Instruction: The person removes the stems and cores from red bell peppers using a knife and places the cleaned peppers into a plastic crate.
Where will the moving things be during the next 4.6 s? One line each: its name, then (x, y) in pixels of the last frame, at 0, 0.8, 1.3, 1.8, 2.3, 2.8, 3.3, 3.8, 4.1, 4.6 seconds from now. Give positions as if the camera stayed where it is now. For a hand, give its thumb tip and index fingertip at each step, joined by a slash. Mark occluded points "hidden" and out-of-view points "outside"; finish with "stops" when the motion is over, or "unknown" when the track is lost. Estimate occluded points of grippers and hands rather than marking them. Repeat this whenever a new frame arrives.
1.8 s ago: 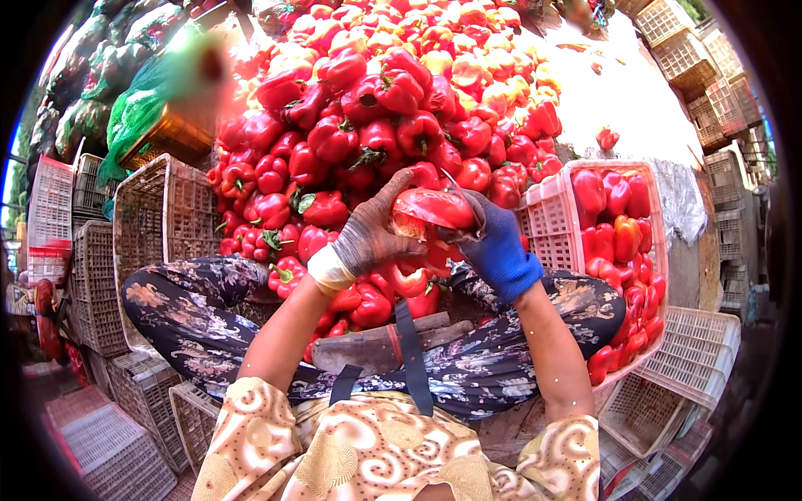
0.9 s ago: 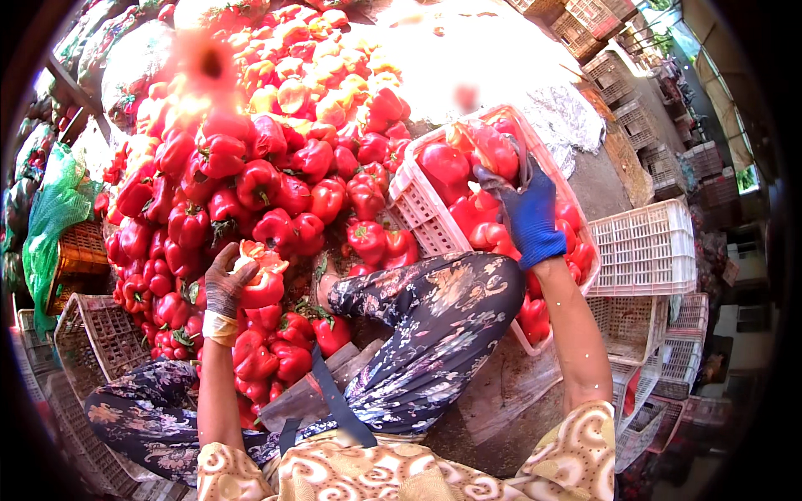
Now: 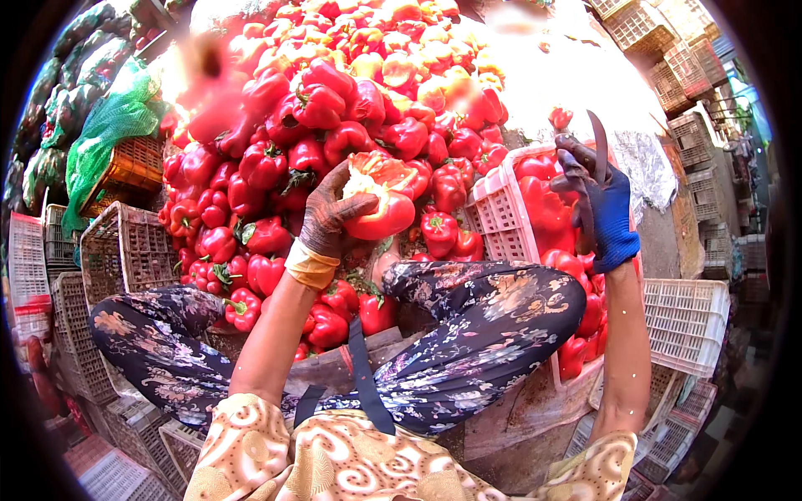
curved knife with wooden handle: (598, 169) (445, 199) (439, 209) (430, 208) (423, 210) (498, 187) (601, 213) (531, 206) (445, 202) (514, 244)
red bell pepper: (380, 198) (400, 187) (400, 213) (402, 219) (398, 221) (453, 181) (587, 216) (584, 222) hidden hidden
pepper core with stem: hidden hidden hidden (375, 173) (364, 189) (326, 198) (333, 228) (396, 209) (412, 213) (397, 180)
left hand: (373, 199)/(368, 160) (398, 204)/(378, 160) (386, 197)/(373, 167) (374, 183)/(371, 160) (371, 202)/(371, 175) (336, 206)/(327, 181) (345, 232)/(338, 208) (410, 223)/(404, 192) (431, 230)/(427, 186) (385, 170)/(390, 147)
right hand: (559, 171)/(560, 150) (401, 223)/(412, 188) (410, 229)/(407, 212) (410, 232)/(415, 220) (410, 234)/(418, 219) (465, 193)/(469, 196) (585, 218)/(603, 196) (587, 207)/(599, 184) (443, 221)/(444, 181) (554, 178)/(515, 164)

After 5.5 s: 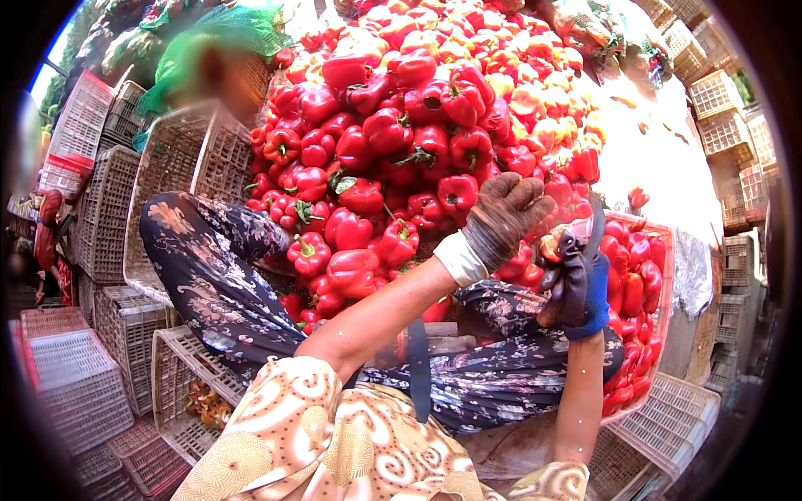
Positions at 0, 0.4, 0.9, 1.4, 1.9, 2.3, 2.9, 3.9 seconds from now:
curved knife with wooden handle: (591, 244) (649, 293) (630, 301) (606, 267) (534, 291) (553, 237) (529, 230) (559, 232)
pepper core with stem: (354, 140) (290, 128) hidden hidden hidden hidden hidden hidden
red bell pepper: (399, 240) (399, 240) (399, 240) (401, 242) (475, 193) (503, 230) (480, 211) (501, 225)
left hand: (529, 220)/(547, 200) (296, 141)/(302, 108) (286, 181)/(293, 140) (412, 256)/(406, 220) (467, 194)/(458, 158) (493, 269)/(494, 193) (479, 241)/(465, 189) (486, 216)/(488, 193)
right hand: (573, 241)/(560, 249) (656, 266)/(669, 247) (634, 266)/(659, 231) (625, 216)/(603, 200) (531, 225)/(534, 207) (510, 266)/(520, 210) (496, 249)/(516, 202) (541, 238)/(528, 219)

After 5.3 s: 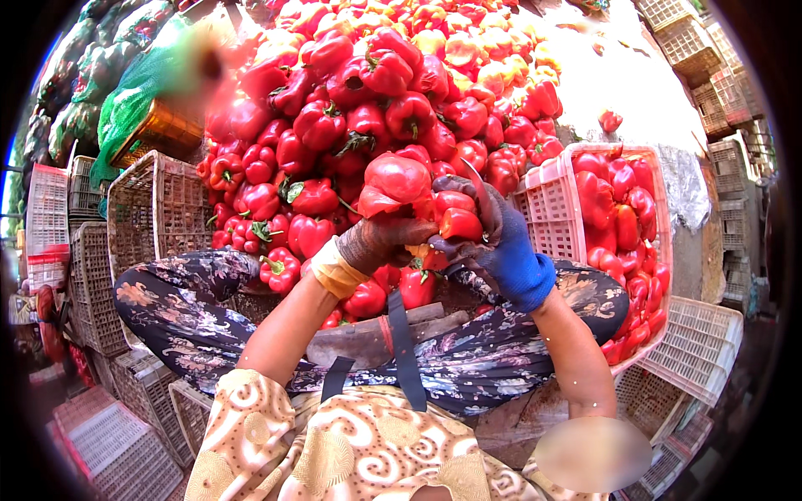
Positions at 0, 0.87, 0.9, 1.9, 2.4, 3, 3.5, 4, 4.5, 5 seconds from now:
curved knife with wooden handle: (485, 207) (714, 262) (708, 259) (654, 218) (526, 222) (509, 179) (466, 198) (465, 188) (425, 242) (474, 173)
red bell pepper: (414, 198) (705, 220) (698, 227) hidden hidden hidden hidden hidden hidden hidden
red bell pepper: hidden hidden hidden (350, 251) (350, 251) (382, 250) (416, 181) (422, 169) (380, 133) (438, 166)
pepper core with stem: (417, 250) (366, 226) (366, 227) hidden hidden hidden hidden hidden hidden hidden
left hand: (424, 246)/(440, 224) (373, 219)/(378, 198) (374, 221)/(378, 199) (135, 203)/(114, 179) (383, 275)/(399, 255) (373, 263)/(377, 231) (417, 208)/(390, 175) (426, 186)/(397, 165) (360, 147)/(369, 146) (424, 178)/(421, 175)
right hand: (437, 250)/(449, 185) (696, 240)/(715, 240) (684, 246)/(706, 242) (671, 151)/(646, 118) (523, 149)/(491, 137) (475, 173)/(460, 171) (437, 209)/(430, 221) (434, 204)/(428, 211) (410, 264)/(402, 273) (434, 197)/(439, 181)

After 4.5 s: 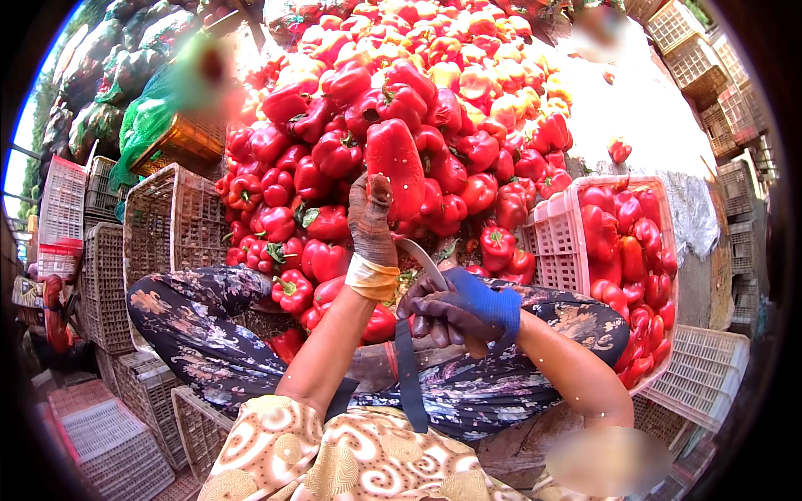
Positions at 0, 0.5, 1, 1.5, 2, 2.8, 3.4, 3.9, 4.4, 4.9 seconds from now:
curved knife with wooden handle: (432, 273) (482, 208) (489, 212) (485, 208) (500, 201) (525, 189) (475, 212) (492, 214) (692, 200) (659, 220)
red bell pepper: (395, 167) (447, 201) (434, 212) (431, 205) (429, 230) (468, 195) (432, 219) (462, 227) (672, 203) (647, 212)
left hand: (375, 180)/(383, 178) (434, 212)/(432, 208) (408, 195)/(430, 196) (426, 234)/(426, 214) (441, 248)/(435, 207) (315, 235)/(306, 207) (424, 241)/(414, 193) (432, 227)/(452, 207) (558, 228)/(584, 197) (447, 219)/(453, 203)
right hand: (417, 293)/(409, 301) (443, 230)/(449, 214) (451, 231)/(454, 250) (442, 240)/(447, 212) (427, 270)/(432, 219) (484, 203)/(479, 213) (443, 226)/(442, 233) (490, 252)/(483, 226) (681, 230)/(689, 197) (661, 236)/(654, 208)

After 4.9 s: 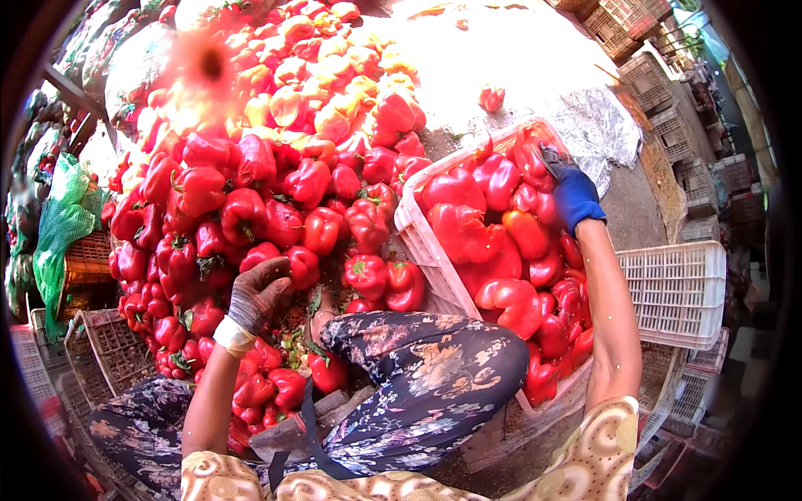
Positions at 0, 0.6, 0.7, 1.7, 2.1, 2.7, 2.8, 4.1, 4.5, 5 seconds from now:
curved knife with wooden handle: (549, 163) (533, 165) (542, 168) (546, 164) (552, 161) (539, 180) (499, 193) (276, 272) (276, 286) (279, 282)
red bell pepper: (198, 190) (198, 190) (198, 190) (198, 190) (198, 190) (204, 184) (197, 184) (220, 318) (223, 327) (228, 331)
left hand: (283, 284)/(285, 263) (376, 215)/(387, 177) (465, 180)/(478, 138) (517, 176)/(515, 154) (395, 198)/(406, 178) (215, 191)/(210, 156) (209, 193)/(199, 156) (229, 313)/(246, 267) (236, 289)/(249, 277) (212, 278)/(240, 261)
right hand: (558, 179)/(538, 151) (522, 173)/(550, 151) (529, 183)/(550, 154) (541, 189)/(535, 165) (546, 183)/(540, 158) (512, 187)/(511, 158) (459, 207)/(456, 178) (253, 325)/(261, 264) (247, 328)/(257, 313) (259, 318)/(264, 314)

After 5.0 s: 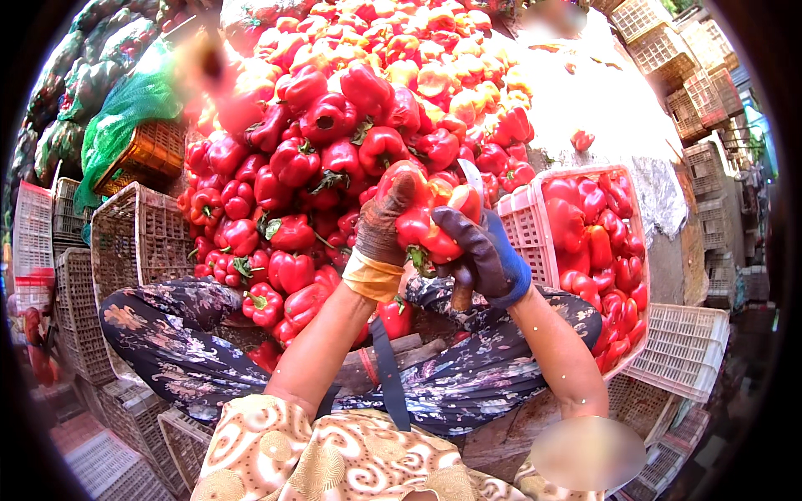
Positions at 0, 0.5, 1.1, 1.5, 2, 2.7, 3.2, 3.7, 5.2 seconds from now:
curved knife with wooden handle: (474, 200) (493, 191) (435, 236) (557, 257) (627, 238) (630, 223) (634, 226) hidden (408, 204)
red bell pepper: (432, 219) (436, 178) (409, 218) (579, 177) (634, 231) (620, 236) (623, 244) hidden hidden
pepper core with stem: hidden (429, 215) (395, 234) (380, 242) (383, 269) (397, 279) (398, 266) (258, 230) hidden
left hand: (400, 176)/(420, 177) (394, 203)/(422, 182) (409, 245)/(413, 230) (395, 246)/(389, 247) (397, 274)/(390, 267) (410, 282)/(403, 276) (412, 270)/(400, 261) (270, 221)/(262, 213) (363, 208)/(325, 146)
right hand: (446, 222)/(432, 227) (446, 206)/(448, 204) (411, 264)/(419, 207) (548, 207)/(564, 182) (614, 245)/(636, 228) (629, 227)/(634, 228) (632, 234)/(630, 232) (665, 195)/(657, 187) (390, 229)/(382, 227)

